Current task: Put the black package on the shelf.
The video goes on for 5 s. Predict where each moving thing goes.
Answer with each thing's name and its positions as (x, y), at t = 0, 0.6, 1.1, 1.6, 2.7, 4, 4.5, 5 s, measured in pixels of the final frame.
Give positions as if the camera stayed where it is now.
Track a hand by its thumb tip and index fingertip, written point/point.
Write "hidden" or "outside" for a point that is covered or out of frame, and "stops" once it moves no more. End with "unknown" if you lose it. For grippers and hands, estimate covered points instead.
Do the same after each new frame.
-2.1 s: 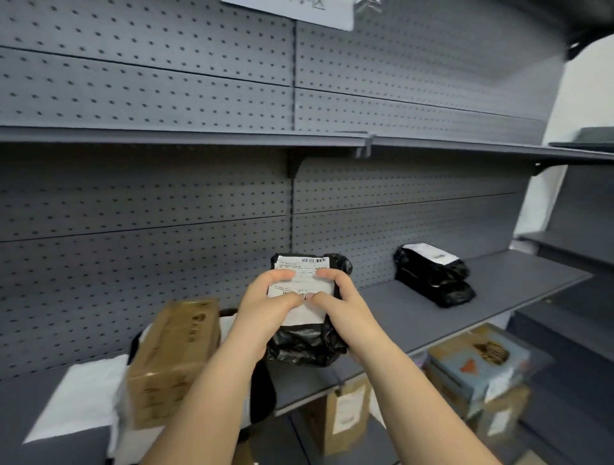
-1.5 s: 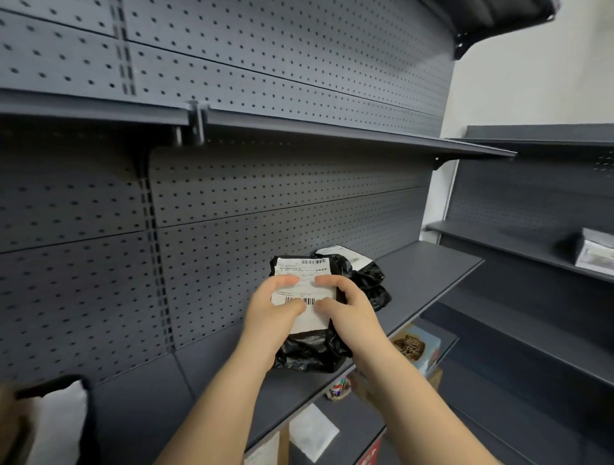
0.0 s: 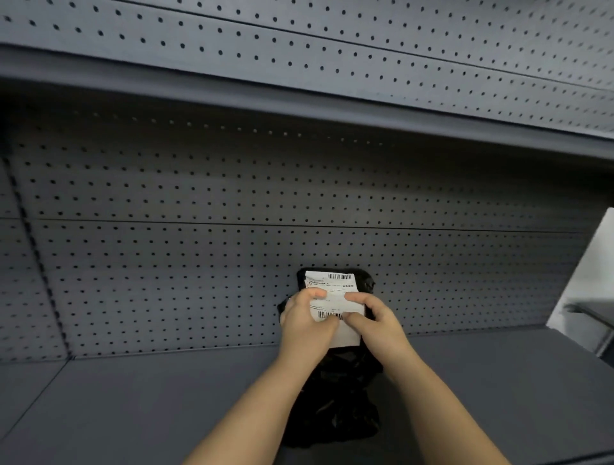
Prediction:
black plastic package with white label: (334, 321) (346, 312) stops
left hand: (333, 317)/(331, 292) (201, 332)/(207, 312) outside unknown
right hand: (346, 314)/(345, 296) (255, 325)/(252, 305) outside unknown

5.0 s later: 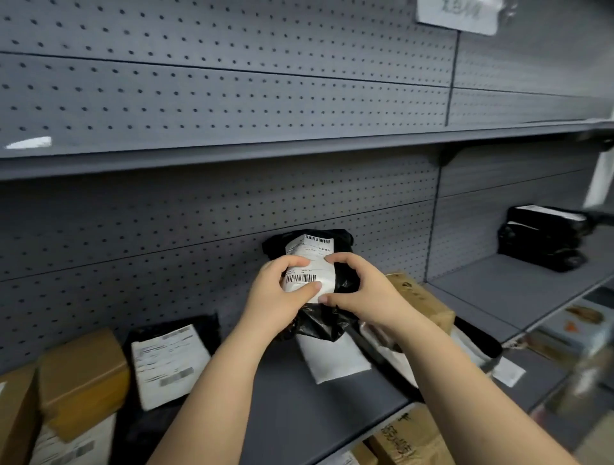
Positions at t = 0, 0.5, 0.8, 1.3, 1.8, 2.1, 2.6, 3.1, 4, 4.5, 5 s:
black plastic package with curved label: (312, 283) (513, 251) (584, 244) outside (596, 194) (593, 194) (589, 203) (606, 201) outside hidden hidden
left hand: (317, 285)/(311, 262) (522, 252)/(513, 233) (592, 245)/(581, 227) outside/(610, 204) (596, 196)/(594, 188) (589, 192)/(587, 186) (585, 204)/(575, 195) (580, 200)/(570, 191) (558, 213)/(546, 205) (549, 270)/(535, 257) (516, 374)/(493, 355)
right hand: (321, 299)/(325, 259) (524, 262)/(527, 234) (596, 254)/(597, 228) outside (604, 204)/(605, 189) (597, 201)/(594, 188) (589, 207)/(578, 195) (594, 207)/(586, 192) (572, 215)/(562, 199) (558, 268)/(546, 249) (516, 346)/(494, 320)

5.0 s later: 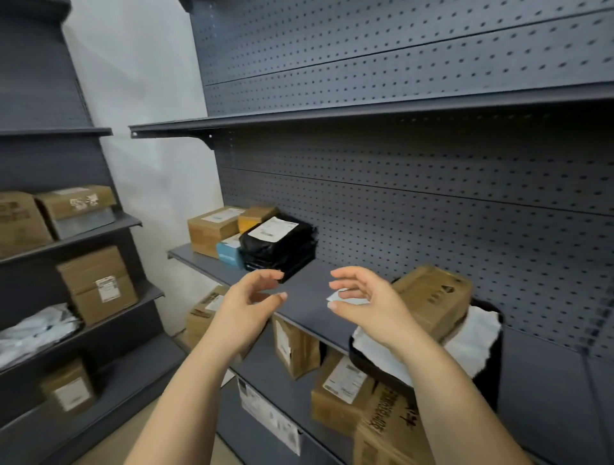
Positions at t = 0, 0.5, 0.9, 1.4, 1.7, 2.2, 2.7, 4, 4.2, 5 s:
black plastic package with flat label: (276, 237) (276, 237) (276, 237) (276, 237) (277, 242) (275, 241) (276, 233) (397, 250) (467, 284) outside
left hand: (286, 290)/(285, 271) (243, 253)/(242, 236) (244, 225)/(243, 212) (249, 228)/(252, 218) (254, 232)/(256, 221) (260, 233)/(267, 223) (262, 224)/(268, 215) (383, 239)/(396, 221) (451, 268)/(467, 247) outside
right hand: (329, 303)/(331, 276) (281, 261)/(284, 242) (272, 235)/(275, 220) (274, 235)/(282, 223) (272, 237)/(286, 227) (255, 233)/(277, 225) (263, 228)/(280, 219) (388, 242)/(417, 231) (459, 274)/(501, 262) outside

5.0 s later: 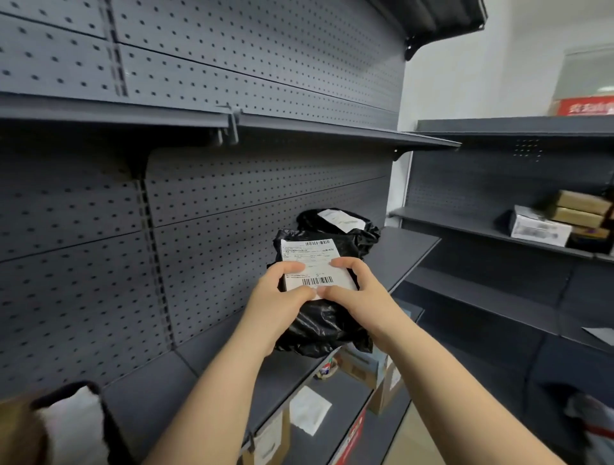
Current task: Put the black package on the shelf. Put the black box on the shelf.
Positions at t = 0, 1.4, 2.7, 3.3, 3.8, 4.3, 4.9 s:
black plastic package with flat label: (319, 290) (351, 201) (345, 206) (345, 204) (333, 203) stops
left hand: (311, 288)/(308, 262) (359, 194)/(354, 186) (358, 200)/(355, 194) (350, 190)/(341, 187) (321, 200)/(310, 192) (168, 346)/(133, 334) unknown
right hand: (319, 287)/(330, 262) (360, 194)/(356, 184) (357, 199)/(352, 191) (363, 189)/(361, 177) (335, 204)/(332, 185) (225, 318)/(218, 280) unknown

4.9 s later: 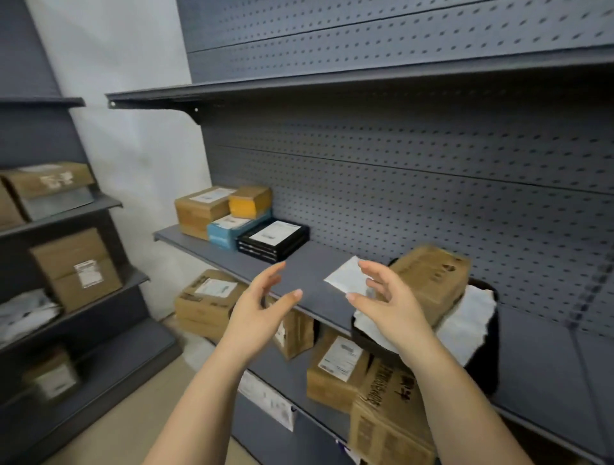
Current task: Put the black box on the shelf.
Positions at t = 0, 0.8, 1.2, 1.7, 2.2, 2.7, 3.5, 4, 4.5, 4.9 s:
flat black box with white label: (273, 239) (273, 239) (273, 239) (272, 236) (284, 241) (287, 241) (340, 214) (594, 394) outside hidden
left hand: (301, 289)/(289, 259) (249, 241)/(244, 225) (255, 232)/(258, 218) (258, 235)/(260, 221) (264, 243)/(271, 224) (270, 251)/(281, 228) (314, 239)/(338, 206) (533, 452)/(591, 374) outside unknown
right hand: (347, 292)/(357, 260) (271, 251)/(278, 233) (264, 244)/(277, 225) (260, 251)/(274, 230) (272, 254)/(289, 232) (270, 257)/(292, 233) (315, 240)/(343, 207) outside unknown

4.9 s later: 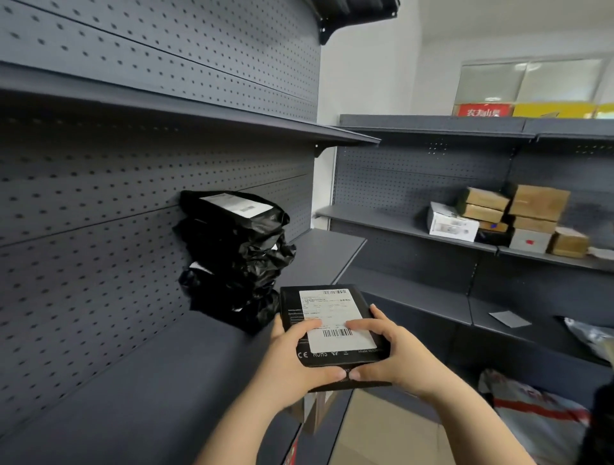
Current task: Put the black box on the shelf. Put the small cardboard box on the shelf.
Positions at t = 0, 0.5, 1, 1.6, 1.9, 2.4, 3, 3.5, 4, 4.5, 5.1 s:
flat black box with white label: (328, 329) (334, 268) (308, 248) (285, 251) (287, 253) (307, 240) (329, 241) hidden hidden hidden hidden
left hand: (342, 375)/(324, 320) (344, 295)/(329, 267) (321, 269)/(302, 251) (302, 272)/(277, 257) (302, 274)/(277, 258) (317, 250)/(296, 240) (321, 281)/(303, 263) outside unknown
right hand: (352, 375)/(344, 323) (350, 296)/(342, 268) (324, 270)/(312, 250) (301, 270)/(284, 254) (301, 273)/(285, 254) (313, 254)/(300, 233) (319, 276)/(307, 257) (254, 460)/(220, 415) unknown

